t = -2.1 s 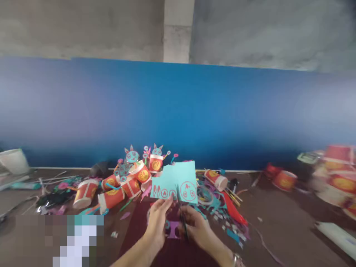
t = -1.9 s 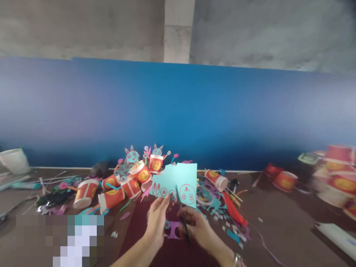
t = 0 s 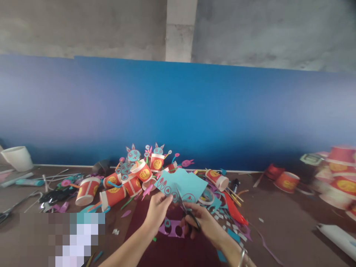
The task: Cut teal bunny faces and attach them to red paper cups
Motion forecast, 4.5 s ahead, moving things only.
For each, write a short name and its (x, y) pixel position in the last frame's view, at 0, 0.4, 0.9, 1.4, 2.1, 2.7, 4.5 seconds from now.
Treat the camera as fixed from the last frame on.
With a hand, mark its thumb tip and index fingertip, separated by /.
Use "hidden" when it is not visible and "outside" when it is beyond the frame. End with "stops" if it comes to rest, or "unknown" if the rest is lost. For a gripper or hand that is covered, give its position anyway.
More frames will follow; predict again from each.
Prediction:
black-handled scissors: (186, 211) (187, 211) (187, 211) (187, 212) (188, 210) (196, 202) (177, 211)
teal paper sheet with bunny face drawing: (184, 186) (186, 188) (188, 191) (189, 197) (189, 217) (197, 238) (202, 228)
left hand: (174, 193)/(175, 201) (177, 195)/(180, 201) (180, 199)/(181, 208) (176, 192)/(180, 200) (180, 199)/(182, 208) (182, 208)/(180, 215) unknown
right hand: (184, 216)/(178, 204) (185, 215)/(179, 212) (185, 216)/(181, 213) (185, 216)/(181, 216) (185, 213)/(184, 213) (188, 208)/(192, 199) (170, 210)/(168, 204)

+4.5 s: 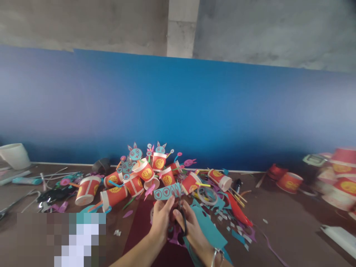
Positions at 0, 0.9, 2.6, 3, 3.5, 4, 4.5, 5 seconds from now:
black-handled scissors: (182, 211) (182, 211) (182, 210) (183, 210) (182, 209) (182, 208) (182, 209) (190, 204)
right hand: (174, 211)/(172, 204) (175, 210)/(173, 208) (174, 209)/(175, 211) (174, 209)/(176, 211) (175, 208)/(175, 210) (175, 208)/(176, 210) (174, 209)/(176, 212) (182, 202)/(182, 204)

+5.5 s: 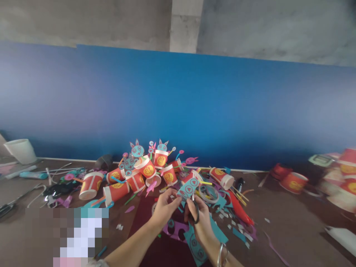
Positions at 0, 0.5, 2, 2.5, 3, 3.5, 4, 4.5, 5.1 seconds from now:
black-handled scissors: (195, 205) (183, 208) stops
teal paper strip with heart and ear drawings: (188, 188) (175, 178) (182, 183) (182, 183) (182, 184) (184, 186) (185, 187) (186, 190) (185, 195)
left hand: (184, 197)/(182, 199) (174, 188)/(169, 193) (176, 191)/(172, 195) (176, 192)/(172, 196) (177, 193)/(172, 197) (176, 191)/(173, 199) (175, 191)/(171, 197) stops
right hand: (187, 198)/(189, 207) (175, 209)/(175, 211) (174, 210)/(176, 215) (173, 209)/(175, 213) (174, 210)/(176, 213) (174, 209)/(176, 213) (173, 211)/(176, 214) (175, 212)/(177, 215) (176, 213)/(179, 218)

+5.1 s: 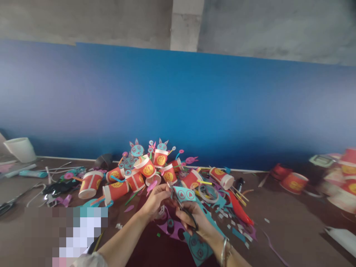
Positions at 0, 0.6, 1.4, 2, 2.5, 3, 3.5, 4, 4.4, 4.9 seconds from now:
black-handled scissors: (183, 208) (184, 208) (201, 199) (190, 202) (185, 205) stops
teal paper strip with heart and ear drawings: (185, 194) (184, 197) (191, 193) (171, 186) (171, 188) (171, 189) (171, 188) (171, 188) stops
left hand: (173, 193)/(169, 195) (172, 195)/(168, 196) (176, 206)/(170, 203) (175, 187)/(175, 197) (177, 189)/(170, 203) (179, 190)/(174, 201) (179, 190)/(175, 197) (178, 190)/(175, 197) (176, 188)/(171, 200) (176, 188)/(172, 197)
right hand: (176, 212)/(179, 217) (177, 213)/(180, 217) (191, 196)/(195, 195) (182, 200)/(182, 200) (177, 206)/(177, 210) (177, 204)/(179, 210) (177, 203)/(179, 210) (177, 203)/(180, 211) (175, 204)/(180, 211) (174, 205)/(179, 211)

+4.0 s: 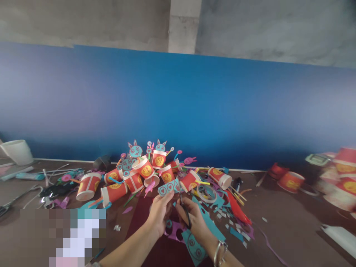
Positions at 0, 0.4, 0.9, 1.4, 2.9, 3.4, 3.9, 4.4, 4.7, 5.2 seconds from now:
black-handled scissors: (183, 205) (183, 205) (183, 205) (183, 205) (192, 200) (187, 203) (182, 207) stops
teal paper strip with heart and ear drawings: (169, 188) (168, 187) (168, 186) (169, 188) (178, 193) (176, 183) stops
left hand: (176, 190)/(174, 197) (174, 189)/(169, 200) (174, 188)/(170, 198) (176, 190)/(177, 194) (181, 203)/(179, 202) (177, 190)/(174, 196) (177, 193)/(173, 197) (180, 195)/(175, 201) stops
right hand: (175, 204)/(178, 211) (174, 205)/(178, 211) (172, 206)/(178, 212) (173, 205)/(178, 209) (184, 197)/(185, 203) (178, 202)/(179, 205) (174, 207)/(175, 210) (174, 206)/(174, 206) (174, 207)/(175, 206) (175, 204)/(178, 208)

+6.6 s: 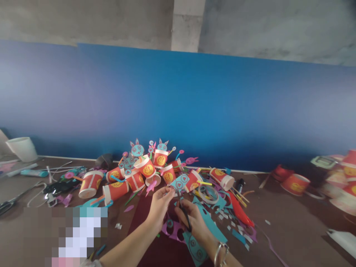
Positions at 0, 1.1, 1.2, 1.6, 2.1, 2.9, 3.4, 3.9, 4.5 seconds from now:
black-handled scissors: (182, 207) (183, 207) (183, 207) (182, 208) (182, 208) (182, 210) (187, 204) (191, 198) (188, 201)
teal paper strip with heart and ear drawings: (180, 184) (182, 185) (182, 185) (183, 188) (183, 193) (181, 197) (178, 195) (182, 202) (177, 202)
left hand: (177, 189)/(173, 195) (179, 191)/(173, 197) (179, 192)/(175, 197) (177, 195)/(174, 197) (176, 197)/(171, 199) (172, 199)/(169, 198) (173, 197)/(167, 196) (168, 201)/(168, 197) (173, 208)/(172, 205)
right hand: (173, 207)/(178, 213) (174, 207)/(178, 214) (174, 209)/(178, 213) (175, 210)/(179, 214) (174, 214)/(178, 216) (174, 215)/(178, 220) (179, 204)/(179, 203) (182, 197)/(184, 200) (182, 203)/(181, 197)

